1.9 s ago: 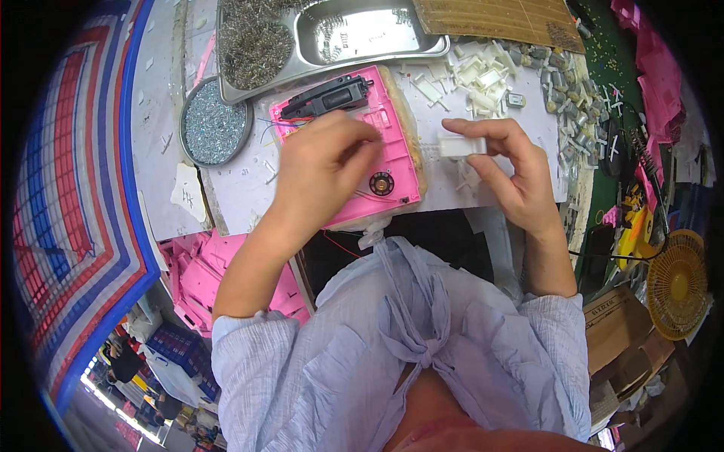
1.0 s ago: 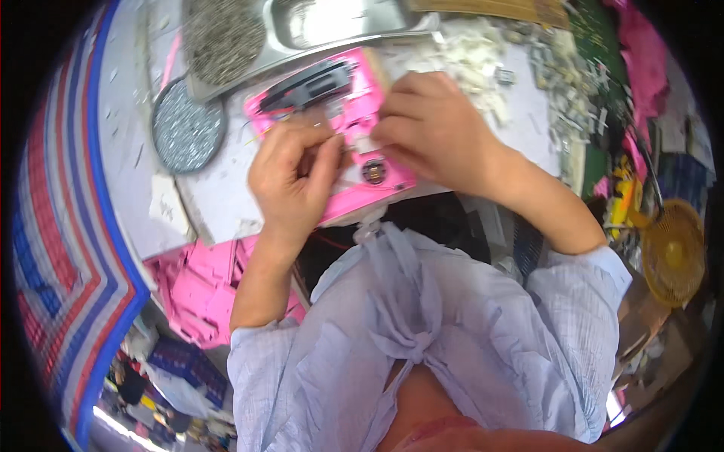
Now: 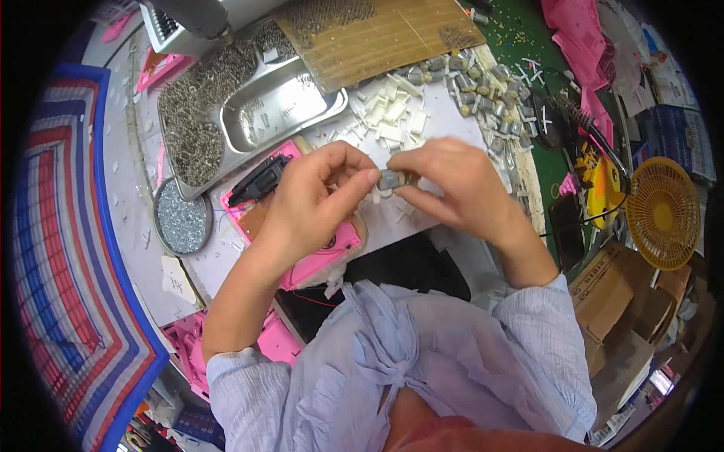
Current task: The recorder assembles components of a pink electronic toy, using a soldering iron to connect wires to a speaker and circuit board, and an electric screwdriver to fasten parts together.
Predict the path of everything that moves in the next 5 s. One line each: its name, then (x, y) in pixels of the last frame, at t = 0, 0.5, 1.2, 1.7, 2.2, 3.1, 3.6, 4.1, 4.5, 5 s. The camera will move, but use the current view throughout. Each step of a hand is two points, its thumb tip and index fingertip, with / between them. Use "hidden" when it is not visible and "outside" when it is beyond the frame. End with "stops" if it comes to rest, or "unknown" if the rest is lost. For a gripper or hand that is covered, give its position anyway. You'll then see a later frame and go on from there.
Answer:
small silver motor: (391, 180) (427, 172) (421, 170) (444, 165) (447, 164) (360, 237) (346, 245) (348, 257) (342, 259) (324, 183)
left hand: (370, 182)/(361, 171) (386, 166)/(381, 159) (332, 26)/(330, 19) (331, 22)/(322, 18) (329, 7)/(322, 8) (347, 261)/(334, 249) (346, 265)/(328, 248) (333, 266)/(323, 261) (332, 264)/(318, 258) (279, 231)/(271, 228)
right hand: (406, 183)/(397, 162) (420, 196)/(420, 151) (417, 192)/(413, 152) (436, 188)/(437, 147) (444, 183)/(441, 150) (374, 251)/(346, 213) (356, 262)/(329, 228) (355, 264)/(335, 250) (352, 267)/(334, 256) (334, 195)/(316, 173)

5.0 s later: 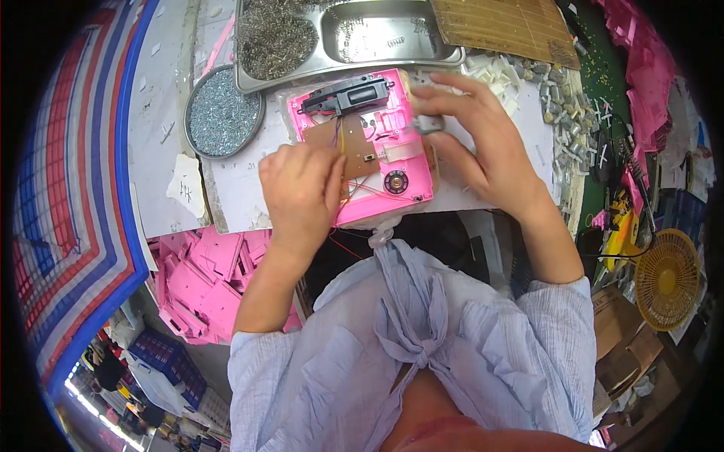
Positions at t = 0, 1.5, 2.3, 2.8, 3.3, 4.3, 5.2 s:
small silver motor: (428, 123) hidden hidden (397, 119) stops
black soldering iron: (637, 171) (637, 171) (637, 171) (637, 171) (637, 171) (488, 173) (491, 179)
left hand: (338, 159)/(333, 153) (325, 161)/(321, 153) (345, 148)/(342, 127) (368, 129)/(372, 128) (378, 132)/(377, 128) (380, 137)/(378, 128) (384, 136)/(382, 127)
right hand: (432, 140)/(425, 109) (358, 142)/(351, 129) (375, 135)/(370, 123) (396, 138)/(388, 128) (640, 219)/(636, 205) (478, 184)/(487, 160) (478, 188)/(491, 169)

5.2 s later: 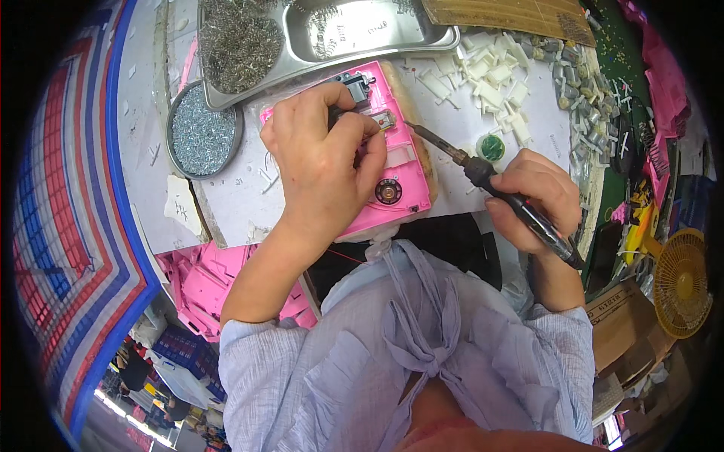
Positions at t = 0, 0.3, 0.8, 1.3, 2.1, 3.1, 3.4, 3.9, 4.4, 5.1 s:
black soldering iron: (496, 186) (481, 183) (488, 180) (491, 182) (488, 167) (468, 182) (487, 182) (498, 181) (489, 176) (476, 173)
left hand: (372, 139)/(368, 130) (374, 138)/(368, 129) (372, 139)/(368, 128) (373, 137)/(368, 128) (370, 123)/(368, 113) (371, 128)/(371, 120) (371, 128)/(371, 120) (375, 137)/(361, 116) (345, 141)/(344, 128) (368, 127)/(370, 119)
right hand: (481, 196)/(495, 177) (469, 192)/(480, 173) (476, 191)/(488, 174) (477, 193)/(489, 173) (471, 181)/(488, 159) (455, 190)/(464, 185) (473, 192)/(489, 181) (482, 190)/(500, 176) (476, 183)/(493, 167) (463, 186)/(477, 172)

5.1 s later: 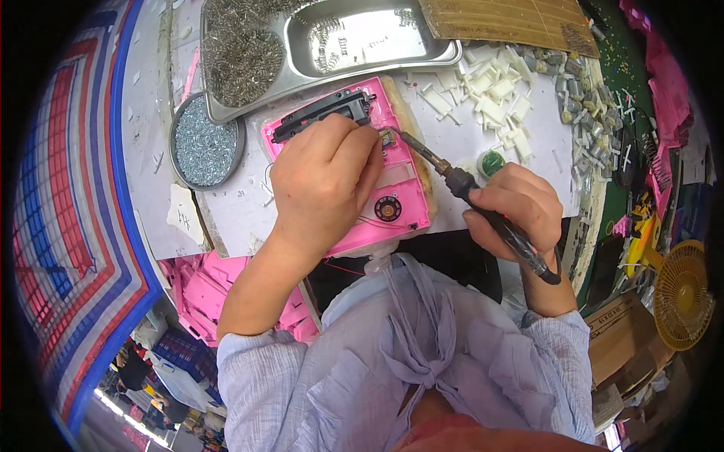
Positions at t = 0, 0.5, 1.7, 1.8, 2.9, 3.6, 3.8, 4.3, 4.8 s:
black soldering iron: (474, 195) (467, 194) (492, 202) (493, 202) (382, 102) (354, 97) (346, 101) (374, 101) (450, 164)
left hand: (368, 143)/(370, 136) (370, 142)/(372, 135) (374, 145)/(373, 138) (373, 145)/(374, 136) (333, 138)/(331, 136) (330, 145)/(327, 141) (331, 144)/(326, 139) (331, 143)/(322, 139) (330, 143)/(319, 146)

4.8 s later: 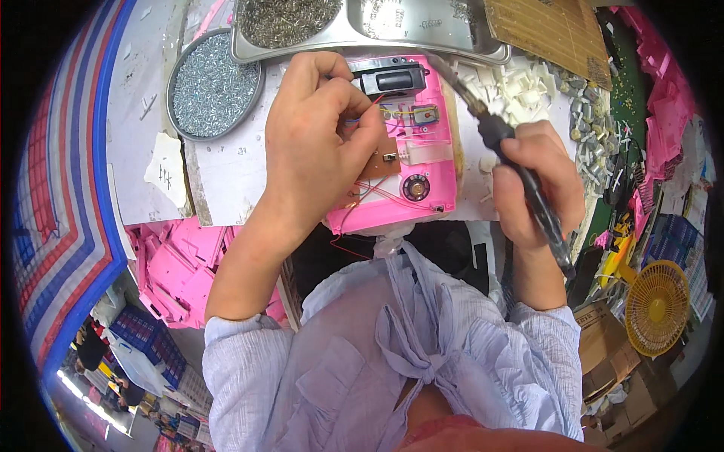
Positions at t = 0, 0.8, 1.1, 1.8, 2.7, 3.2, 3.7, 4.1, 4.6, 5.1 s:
black soldering iron: (507, 151) (473, 175) (471, 173) (484, 174) (473, 166) (476, 162) (484, 165) (498, 168) (511, 168) (552, 188)
left hand: (369, 108)/(359, 107) (369, 111)/(360, 106) (370, 108)/(360, 106) (367, 107)/(359, 106) (362, 109)/(354, 107) (362, 109)/(353, 107) (362, 109)/(354, 107) (364, 109)/(353, 109) (363, 109)/(350, 110) (425, 148)/(431, 134)
right hand: (481, 163)/(503, 136) (458, 177)/(463, 163) (461, 177)/(459, 172) (472, 177)/(473, 164) (461, 168)/(459, 155) (463, 165)/(462, 147) (475, 170)/(474, 150) (486, 175)/(490, 153) (499, 172)/(508, 152) (543, 195)/(561, 175)

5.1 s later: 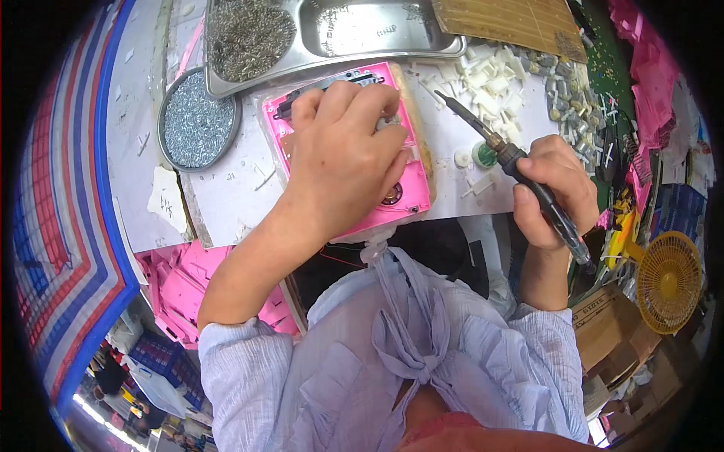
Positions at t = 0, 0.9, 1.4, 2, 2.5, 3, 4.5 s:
black soldering iron: (521, 172) (409, 120) (500, 159) (480, 212) (487, 212) (505, 211) (497, 215)
left hand: (394, 153)/(396, 138) (376, 156)/(370, 150) (375, 171)/(376, 162) (375, 179)/(375, 171) (373, 181)/(376, 171) (370, 185)/(381, 172) (368, 190)/(385, 174)
right hand: (514, 181)/(527, 157) (398, 149)/(382, 103) (479, 186)/(484, 148) (467, 217)/(462, 196) (474, 216)/(472, 194) (494, 218)/(495, 193) (483, 218)/(482, 199)

